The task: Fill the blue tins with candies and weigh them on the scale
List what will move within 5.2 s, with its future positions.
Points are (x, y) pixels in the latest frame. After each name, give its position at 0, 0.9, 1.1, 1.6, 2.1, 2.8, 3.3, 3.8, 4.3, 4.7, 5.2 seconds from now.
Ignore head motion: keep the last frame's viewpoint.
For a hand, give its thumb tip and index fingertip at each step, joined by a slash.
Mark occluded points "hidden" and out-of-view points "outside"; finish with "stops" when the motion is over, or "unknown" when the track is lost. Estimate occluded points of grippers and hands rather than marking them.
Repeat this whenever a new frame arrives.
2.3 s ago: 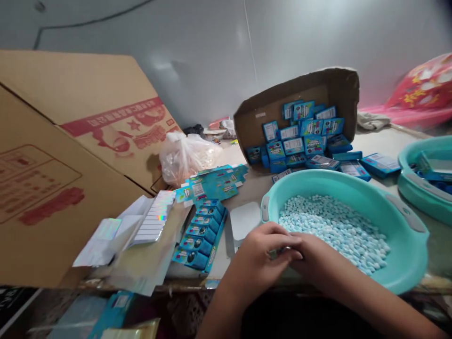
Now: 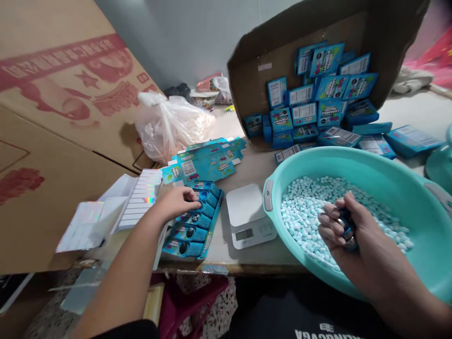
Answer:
bunch of shiny blue caps: (347, 229) (336, 226) (335, 229) (339, 235) (339, 237) (333, 233) (331, 235) (324, 237) (314, 239) (319, 237) (322, 239)
left hand: (199, 204)/(192, 203) (340, 249)/(345, 235) (310, 254)/(324, 247) (197, 217)/(181, 212) (225, 216)/(225, 209) (195, 236)/(195, 233) (204, 243)/(196, 234) (314, 258)/(311, 236) (301, 243)/(304, 229) (182, 244)/(176, 259) (184, 246)/(167, 241)
right hand: (340, 192)/(341, 207) (333, 199)/(330, 216) (329, 200)/(332, 219) (326, 208)/(336, 229) (325, 209)/(337, 225) (320, 212)/(333, 226) (319, 212)/(330, 227) (318, 214)/(314, 224) (311, 218)/(299, 216) (311, 219)/(301, 218) (314, 219)/(305, 221)

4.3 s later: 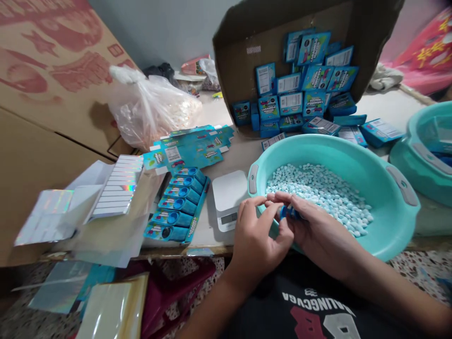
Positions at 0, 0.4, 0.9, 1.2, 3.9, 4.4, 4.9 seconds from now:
empty blue cardboard display tray: hidden hidden hidden hidden (129, 199) (152, 195) (168, 192)
left hand: (279, 219)/(283, 206) (164, 228)/(158, 242) (167, 230)/(148, 225) (197, 212)/(199, 210) (153, 233)/(149, 236) unknown
right hand: (289, 195)/(279, 195) (289, 197)/(281, 198) (292, 196)/(284, 199) (290, 195)/(285, 197) (268, 180)/(249, 170) (331, 223)/(320, 199) (331, 214)/(326, 214)

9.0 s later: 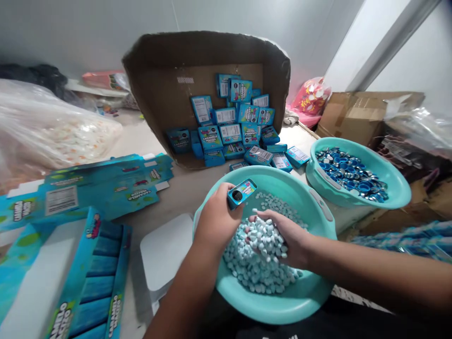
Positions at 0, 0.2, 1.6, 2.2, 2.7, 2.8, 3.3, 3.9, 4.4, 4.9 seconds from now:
blue candy tin: (241, 193) (244, 201) (263, 225) (261, 226) (258, 225) (259, 225) (257, 225) (255, 216) stops
handful of pale blue candies: hidden (281, 216) (278, 206) (272, 212) (270, 210) (270, 211) (260, 218) (268, 202) hidden hidden
left hand: (241, 204)/(238, 194) (240, 213)/(238, 203) (264, 234)/(266, 214) (265, 235)/(266, 209) (264, 230)/(265, 210) (263, 230)/(264, 210) (261, 230)/(264, 208) (259, 223)/(257, 207) (256, 223)/(253, 206) (260, 225)/(259, 201)

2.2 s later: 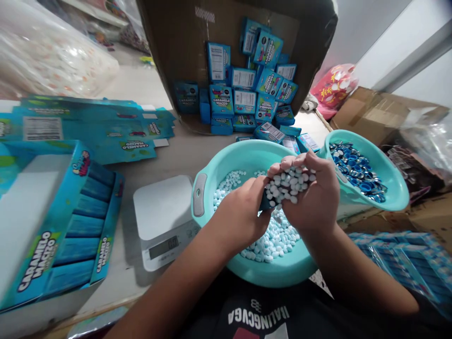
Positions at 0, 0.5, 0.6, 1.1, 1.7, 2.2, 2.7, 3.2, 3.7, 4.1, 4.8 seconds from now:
blue candy tin: (265, 200) (263, 198) (264, 198) (263, 197) (262, 189) (262, 187) (261, 189) (267, 189) (265, 191) (252, 172) (250, 168)
handful of pale blue candies: (288, 185) (288, 181) (289, 181) (279, 185) (296, 167) hidden hidden hidden hidden hidden hidden
left hand: (267, 209)/(274, 184) (268, 204)/(274, 184) (267, 204)/(274, 184) (266, 203)/(275, 182) (265, 196)/(267, 179) (262, 196)/(264, 178) (265, 198)/(270, 173) (269, 200)/(269, 168) (273, 199)/(276, 176) (260, 182)/(246, 162) (260, 178)/(247, 159)
right hand: (308, 152)/(302, 167) (313, 146)/(307, 173) (314, 147)/(307, 173) (313, 148)/(301, 174) (319, 153)/(294, 142) (281, 174)/(272, 170) (274, 177)/(264, 175) (277, 186)/(273, 176) (274, 185)/(269, 185) (277, 172)/(270, 167) (245, 252)/(244, 222)

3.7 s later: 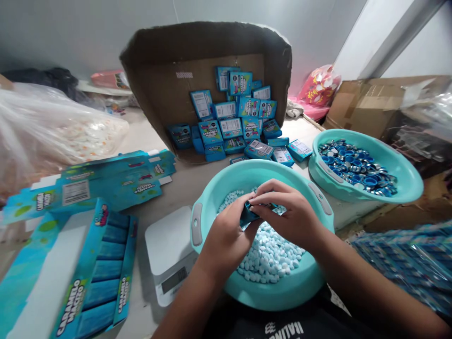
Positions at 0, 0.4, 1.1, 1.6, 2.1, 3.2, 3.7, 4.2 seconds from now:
blue candy tin: (251, 212) (235, 196) (233, 192) (236, 195) (235, 191) (246, 208) (239, 209) (237, 209)
handful of pale blue candies: hidden hidden hidden hidden (253, 202) (240, 175) (238, 181) (239, 185)
left hand: (261, 217)/(259, 195) (245, 204)/(231, 188) (244, 200)/(231, 184) (245, 202)/(234, 186) (244, 199)/(230, 181) (246, 217)/(243, 203) (248, 216)/(240, 197) (248, 215)/(239, 199)
right hand: (254, 206)/(249, 207) (262, 190)/(257, 185) (249, 274)/(247, 242) (252, 258)/(232, 245) (255, 218)/(249, 213) (223, 159)/(233, 159) (222, 164)/(232, 167) (224, 165)/(232, 169)

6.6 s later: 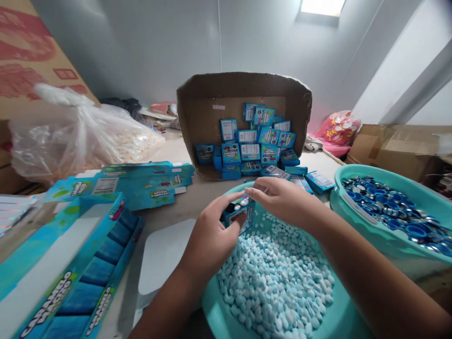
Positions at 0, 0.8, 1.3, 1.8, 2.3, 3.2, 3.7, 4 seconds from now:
blue candy tin: (238, 211) (230, 201) (225, 200) (232, 204) (237, 212) (245, 226) stops
handful of pale blue candies: hidden hidden hidden hidden (251, 214) (252, 201) (246, 210) (245, 215)
left hand: (243, 213)/(243, 195) (235, 201)/(211, 189) (234, 199)/(216, 186) (241, 205)/(224, 192) (248, 226)/(248, 211) (257, 241)/(256, 222) (258, 238)/(256, 214) (257, 236)/(254, 216)
right hand: (246, 189)/(256, 201) (253, 194)/(245, 197) (245, 305)/(236, 250) (207, 291)/(212, 267) (232, 235)/(234, 231) (241, 181)/(250, 185) (246, 178)/(255, 195) (243, 178)/(250, 199)

